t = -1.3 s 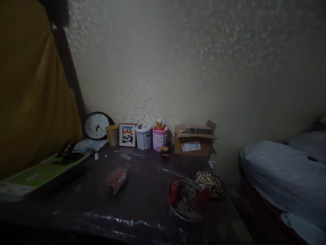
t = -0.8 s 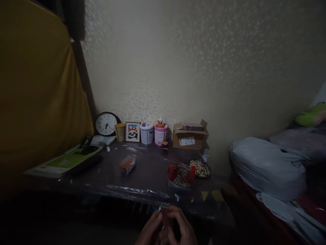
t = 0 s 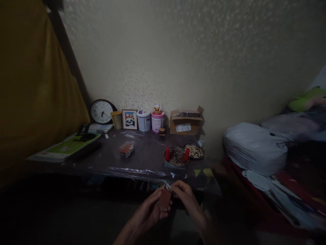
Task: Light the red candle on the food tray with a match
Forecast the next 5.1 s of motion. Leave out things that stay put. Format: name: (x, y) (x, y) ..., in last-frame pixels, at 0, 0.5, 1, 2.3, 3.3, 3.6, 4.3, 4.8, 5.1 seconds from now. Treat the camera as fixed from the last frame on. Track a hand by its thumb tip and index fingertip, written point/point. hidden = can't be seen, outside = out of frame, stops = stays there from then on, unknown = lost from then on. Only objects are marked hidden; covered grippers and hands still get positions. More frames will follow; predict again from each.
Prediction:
small reddish-brown matchbox: (165, 199) (161, 203) (160, 207) (161, 203) (160, 200) stops
left hand: (161, 191)/(168, 188) (162, 193)/(168, 196) (161, 197)/(169, 196) (160, 194)/(166, 189) stops
right hand: (171, 185)/(171, 190) (171, 195)/(163, 194) (170, 199)/(163, 202) (173, 194)/(168, 197) (170, 191)/(169, 196) (169, 192)/(167, 197) (168, 191)/(167, 194) (169, 190)/(167, 193) (170, 188)/(168, 190)

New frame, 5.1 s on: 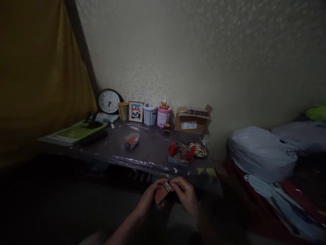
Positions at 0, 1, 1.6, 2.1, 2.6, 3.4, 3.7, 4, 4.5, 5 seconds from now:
small reddish-brown matchbox: (162, 193) (158, 187) (163, 182) (165, 180) (165, 181) (167, 181) (166, 180) (166, 180) (167, 179) (165, 175)
left hand: (161, 185)/(167, 181) (156, 179)/(159, 177) (160, 177)/(163, 175) (163, 180)/(164, 176) (164, 180)/(165, 178) (164, 182)/(165, 179) (164, 180)/(164, 180) (164, 180)/(163, 180) (163, 179)/(163, 181) (162, 175)/(163, 175)
right hand: (173, 183)/(171, 185) (162, 194)/(162, 180) (167, 186)/(166, 181) (174, 179)/(173, 176) (175, 179)/(173, 179) (173, 180)/(173, 181) (175, 179)/(173, 180) (176, 179)/(173, 179) (175, 180)/(172, 179) (179, 177)/(174, 176)

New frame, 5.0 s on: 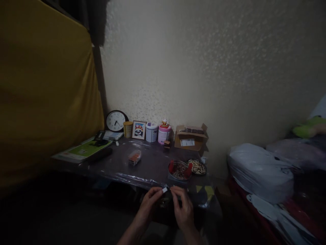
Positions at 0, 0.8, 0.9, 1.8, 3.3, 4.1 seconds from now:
small reddish-brown matchbox: (164, 191) (154, 190) (153, 190) (150, 191) stops
wooden matchstick: (170, 189) (181, 181) (182, 181) (180, 171) (175, 160) (174, 160)
left hand: (161, 191)/(162, 191) (152, 190)/(153, 192) (152, 189)/(153, 190) (148, 191)/(150, 193) stops
right hand: (176, 193)/(172, 191) (186, 185)/(184, 186) (186, 184)/(184, 186) (183, 173)/(182, 173) (178, 161)/(177, 162) (177, 162)/(177, 163)

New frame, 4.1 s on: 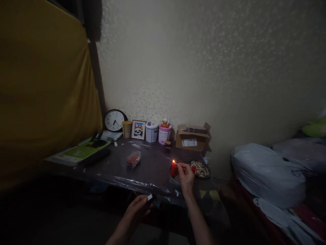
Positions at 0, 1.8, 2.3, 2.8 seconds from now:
small reddish-brown matchbox: (150, 198) (151, 202) (151, 201) (163, 208)
wooden matchstick: (176, 163) (213, 176) (207, 167) hidden
left hand: (146, 198)/(148, 201) (149, 200)/(151, 203) (149, 199)/(150, 201) (162, 205)/(162, 209)
right hand: (179, 165)/(179, 166) (216, 176)/(217, 179) (209, 166)/(209, 168) (202, 183)/(201, 186)

